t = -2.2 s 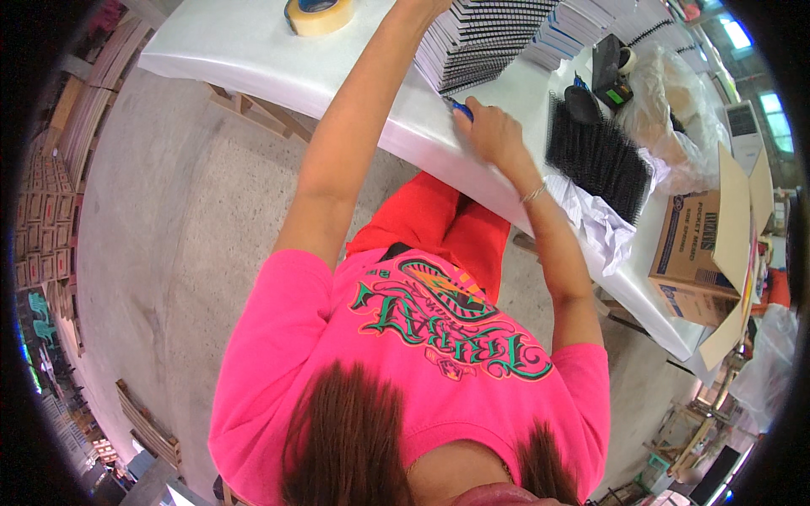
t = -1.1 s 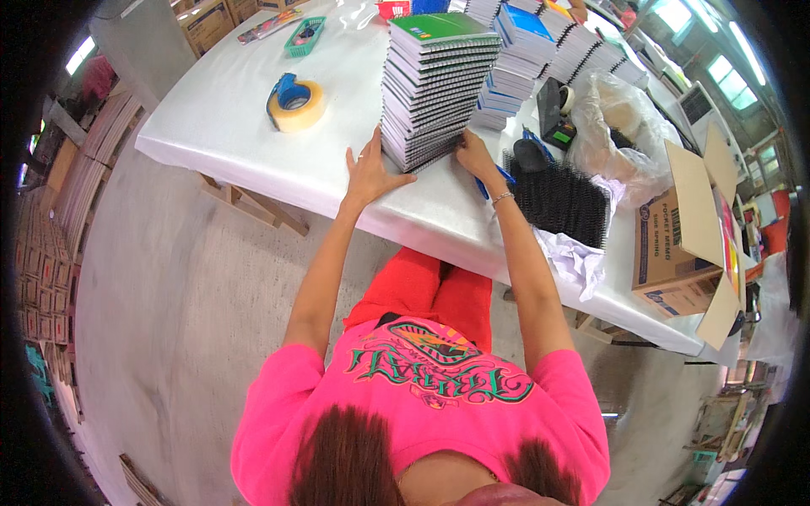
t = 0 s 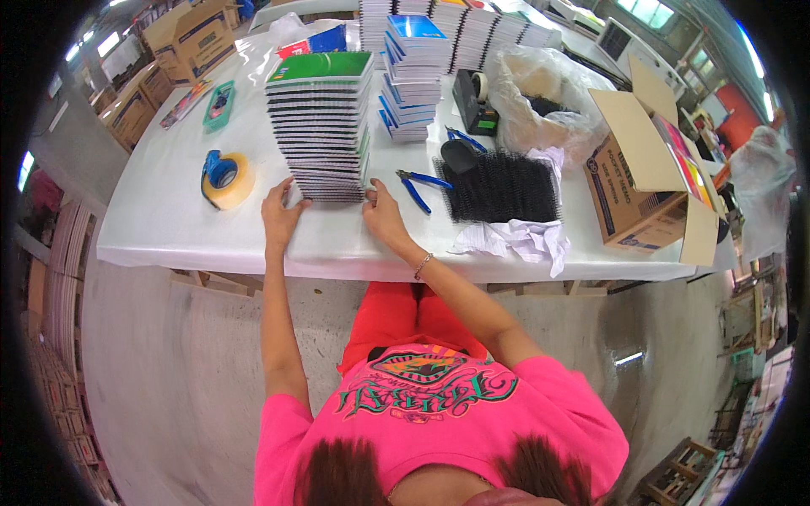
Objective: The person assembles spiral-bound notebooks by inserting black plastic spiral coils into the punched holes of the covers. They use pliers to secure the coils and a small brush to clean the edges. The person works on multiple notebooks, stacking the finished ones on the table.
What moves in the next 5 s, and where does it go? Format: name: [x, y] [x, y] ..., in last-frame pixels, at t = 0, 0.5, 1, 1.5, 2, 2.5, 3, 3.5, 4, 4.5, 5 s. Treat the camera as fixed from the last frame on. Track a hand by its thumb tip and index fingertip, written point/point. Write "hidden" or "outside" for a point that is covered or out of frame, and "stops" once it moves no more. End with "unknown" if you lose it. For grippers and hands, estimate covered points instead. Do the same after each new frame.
stack of green spiral notebooks: [324, 129] [323, 123] [320, 133] [321, 130] [325, 130] [302, 130] [298, 120] [272, 99] [263, 84] stops
left hand: [308, 203]/[290, 179] [331, 215]/[309, 193] [301, 192]/[306, 181] [295, 157]/[301, 154] [320, 208]/[294, 178] [345, 207]/[280, 184] [342, 190]/[279, 178] [315, 155]/[258, 148] [301, 134]/[250, 130] [300, 135]/[251, 128] [315, 179]/[300, 164]
right hand: [370, 206]/[374, 177] [364, 165]/[355, 155] [370, 192]/[362, 176] [349, 225]/[352, 196] [355, 216]/[364, 186] [353, 198]/[358, 173] [357, 209]/[356, 189] [418, 256]/[407, 248] [419, 265]/[403, 256] [415, 265]/[402, 259] [477, 126]/[468, 122]

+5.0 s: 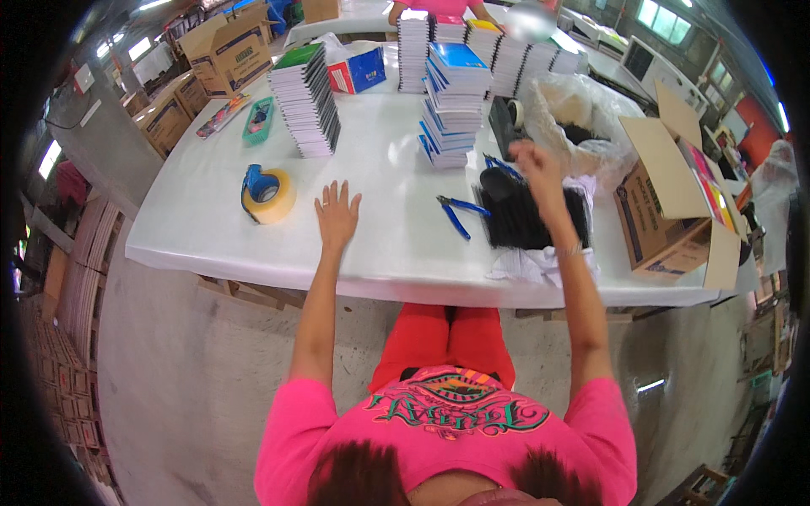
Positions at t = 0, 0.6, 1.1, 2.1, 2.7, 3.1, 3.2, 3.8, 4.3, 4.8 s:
stack of blue unbound notebooks: [453, 106] [453, 106] [450, 108] [455, 116] [444, 122] [465, 130] stops
blue pocket notebook: [457, 56] [457, 56] [457, 56] [457, 56] [457, 56] [507, 60] [505, 63] [406, 244] [403, 246] [392, 242]
left hand: [357, 199]/[342, 183] [412, 204]/[396, 183] [427, 153]/[419, 141] [427, 160]/[429, 152] [423, 168]/[426, 161] [413, 107]/[409, 90] [417, 94]/[406, 71] [397, 242]/[408, 232] [434, 256]/[412, 239] [428, 248]/[409, 237]
right hand: [518, 155]/[508, 151] [479, 152]/[473, 147] [491, 132]/[482, 135] [480, 128]/[466, 144] [506, 58]/[498, 72] [499, 64]/[508, 63] [503, 61]/[508, 54] [581, 225]/[592, 227] [587, 234]/[590, 236] [602, 223]/[603, 225]

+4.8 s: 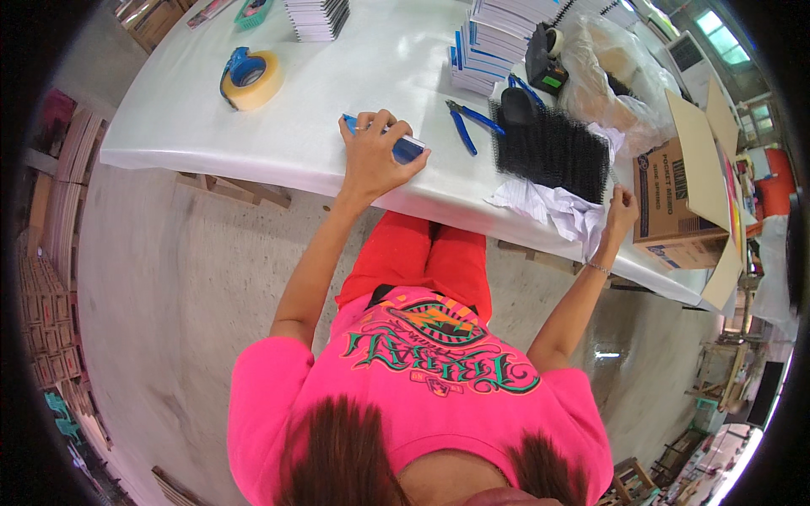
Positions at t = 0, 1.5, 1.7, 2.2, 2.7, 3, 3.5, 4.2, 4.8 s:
blue pocket notebook: [386, 139] [394, 144] [395, 143] [397, 145] [378, 144] [377, 152] [392, 153] [399, 154] [404, 153]
black spiral coil: [613, 171] [448, 151] [450, 151] [475, 174] [446, 186] [449, 197] [463, 192] [458, 183] [439, 168]
black rubber pad: [516, 106] [516, 106] [516, 106] [516, 106] [492, 115] [424, 147] [465, 156] [439, 150] [441, 149]
left hand: [426, 155]/[406, 138] [431, 156]/[416, 140] [425, 151]/[415, 134] [411, 149]/[388, 124] [401, 160]/[370, 123] [395, 166]/[365, 127] [411, 170]/[386, 132] [407, 164]/[376, 108] [392, 142]/[386, 116]
right hand: [617, 183]/[616, 185] [450, 150]/[450, 149] [446, 146]/[448, 146] [484, 132]/[476, 121] [495, 123]/[498, 115] [424, 173]/[428, 157] [462, 174]/[455, 165] [446, 168]/[447, 165] [455, 154]/[448, 152]

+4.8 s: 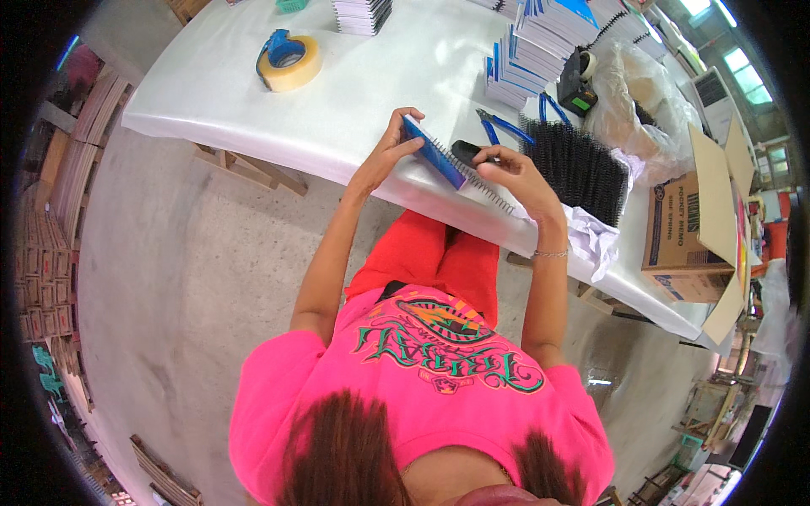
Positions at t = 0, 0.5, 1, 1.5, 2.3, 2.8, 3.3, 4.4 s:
blue-handled pliers: [496, 125] [496, 125] [496, 125] [496, 125] [533, 125] [413, 176] [410, 187] [479, 158]
blue pocket notebook: [434, 154] [435, 155] [435, 155] [439, 154] [434, 155] [438, 153] [434, 154] [378, 104]
black spiral coil: [466, 173] [456, 163] [454, 163] [449, 152] [444, 147] [442, 141] [435, 142] [363, 90]
black rubber pad: [471, 154] [461, 143] [461, 129] [449, 104] [456, 100] stops
left hand: [423, 142]/[419, 116] [425, 141]/[424, 116] [425, 141]/[426, 114] [424, 137]/[422, 108] [417, 142]/[412, 129] [403, 155]/[409, 141] [396, 162]/[403, 147] [354, 106]/[337, 97]
right hand: [484, 162]/[477, 158] [462, 157]/[469, 148] [476, 137]/[467, 140] [450, 118]/[456, 112] [517, 131]/[538, 114] [411, 194]/[425, 164] [405, 203]/[417, 174] [609, 28]/[598, 36]

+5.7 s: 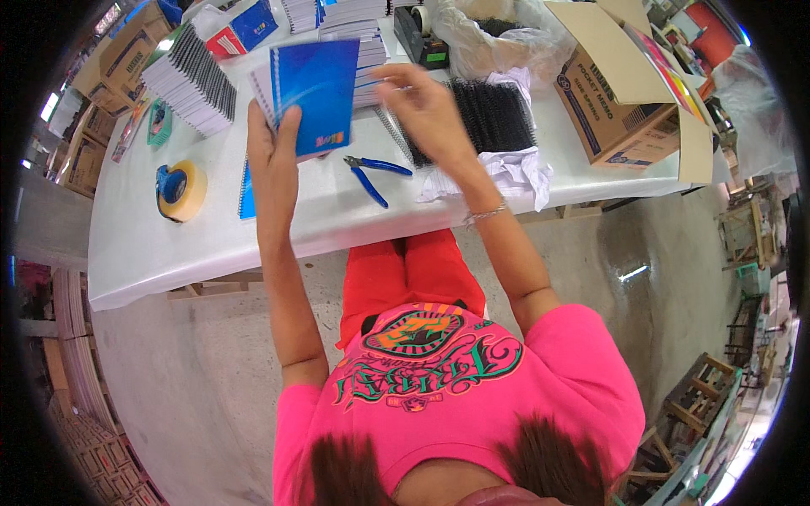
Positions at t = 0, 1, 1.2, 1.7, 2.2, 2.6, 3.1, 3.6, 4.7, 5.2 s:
blue-handled pliers: [368, 173] [368, 173] [368, 173] [368, 173] [368, 173] [368, 173] [368, 173] [368, 171] [364, 160] [397, 135]
blue pocket notebook: [311, 97] [303, 208] [303, 206] [313, 204] [317, 202] [317, 201] [320, 198] [322, 205] [322, 203] [331, 200]
black spiral coil: hidden [527, 116] [533, 115] [502, 91] [363, 181] [362, 183] [376, 180] [385, 192] [386, 192] [394, 195]
left hand: [285, 112]/[276, 97] [341, 198]/[312, 194] [341, 197]/[314, 193] [348, 196]/[322, 193] [350, 197]/[325, 192] [349, 199]/[326, 190] [328, 192]/[291, 174] [329, 205]/[293, 198] [331, 208]/[295, 198] [333, 206]/[300, 194]
right hand: [382, 88]/[381, 74] [532, 131]/[537, 132] [542, 126]/[546, 124] [512, 96]/[502, 88] [357, 189]/[355, 180] [353, 194]/[349, 183] [346, 180]/[353, 179] [362, 178]/[358, 154] [390, 157]/[379, 137] [338, 145]/[327, 126]

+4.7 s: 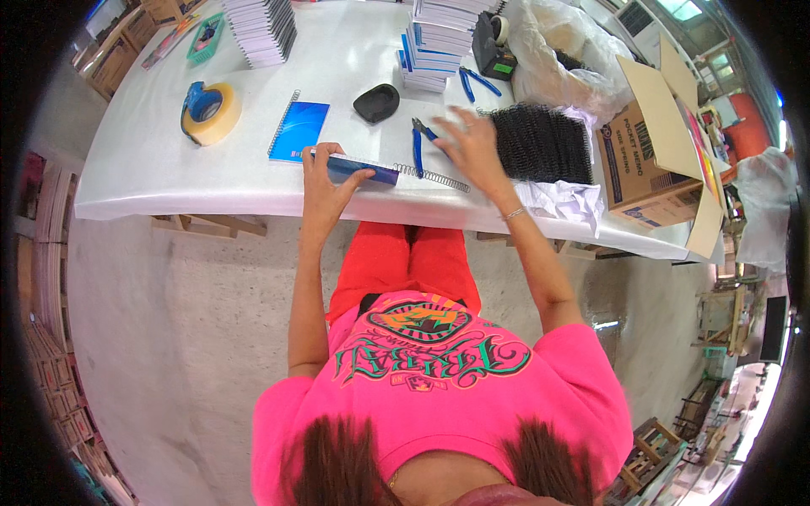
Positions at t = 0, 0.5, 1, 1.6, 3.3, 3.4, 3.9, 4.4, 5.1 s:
blue-handled pliers: [424, 139] [469, 127] [469, 127] [469, 127] [469, 127] [469, 127] [469, 127] [469, 127] hidden
blue pocket notebook: [357, 168] [364, 168] [379, 162] [377, 164] [390, 172] [388, 174] [389, 167] stops
black spiral coil: [432, 177] [439, 182] [446, 187] [434, 200] [428, 190] [426, 191] [421, 188] [431, 173] [431, 160]
black rubber pad: [376, 102] [376, 105] [420, 135] [433, 170] [407, 151] [407, 152] [400, 158] [414, 131] [429, 116]
left hand: [371, 174]/[338, 153] [375, 173]/[345, 151] [389, 169]/[361, 133] [395, 182]/[349, 114] [397, 181]/[368, 124] [396, 181]/[368, 124] [390, 174]/[369, 125] [380, 160]/[370, 126] [372, 155]/[366, 142]
right hand: [439, 145]/[435, 123] [393, 117]/[387, 95] [442, 139]/[423, 134] [439, 190]/[434, 177] [419, 167]/[421, 161] [415, 165]/[419, 159] [415, 156]/[409, 162] [418, 139]/[419, 150] [459, 100]/[414, 120]

